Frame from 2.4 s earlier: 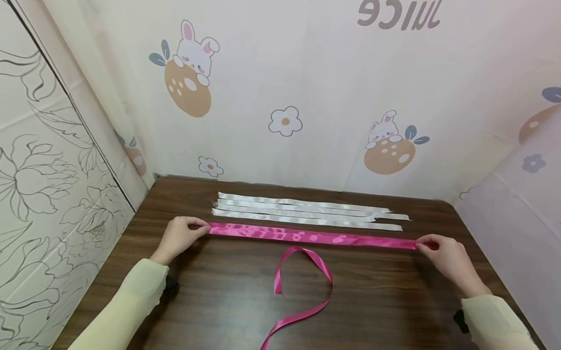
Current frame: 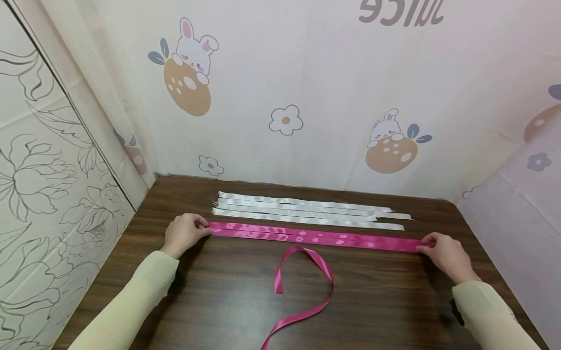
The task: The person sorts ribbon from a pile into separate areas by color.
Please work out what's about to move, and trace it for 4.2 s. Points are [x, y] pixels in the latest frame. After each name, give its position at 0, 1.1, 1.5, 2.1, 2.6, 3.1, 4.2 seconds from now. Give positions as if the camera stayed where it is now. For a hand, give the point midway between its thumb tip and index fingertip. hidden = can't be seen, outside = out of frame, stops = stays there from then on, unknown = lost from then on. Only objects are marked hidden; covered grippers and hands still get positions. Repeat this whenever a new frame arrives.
plain pink satin ribbon: [332, 283] [332, 283] [332, 283] [332, 283] [332, 283] [334, 290] [340, 273]
left hand: [216, 230] [229, 225] [251, 229] [282, 250] [293, 263] [292, 268] [286, 252]
right hand: [433, 248] [430, 239] [399, 239] [354, 244] [321, 250] [312, 255] [342, 250]

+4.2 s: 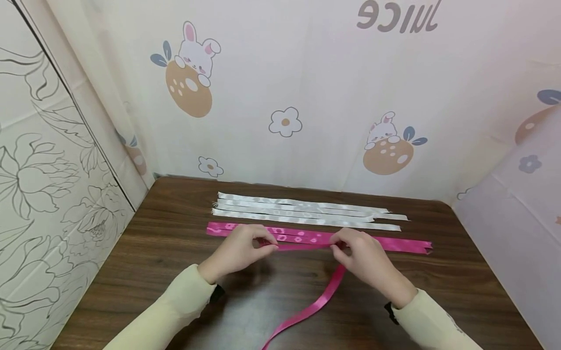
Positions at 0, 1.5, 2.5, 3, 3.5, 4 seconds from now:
plain pink satin ribbon: [338, 272] [323, 244] [306, 245] [305, 251] [303, 252] [304, 248]
left hand: [286, 251] [238, 234] [215, 234] stops
right hand: [341, 249] [378, 257] [415, 256] [411, 260] [403, 260] [402, 257]

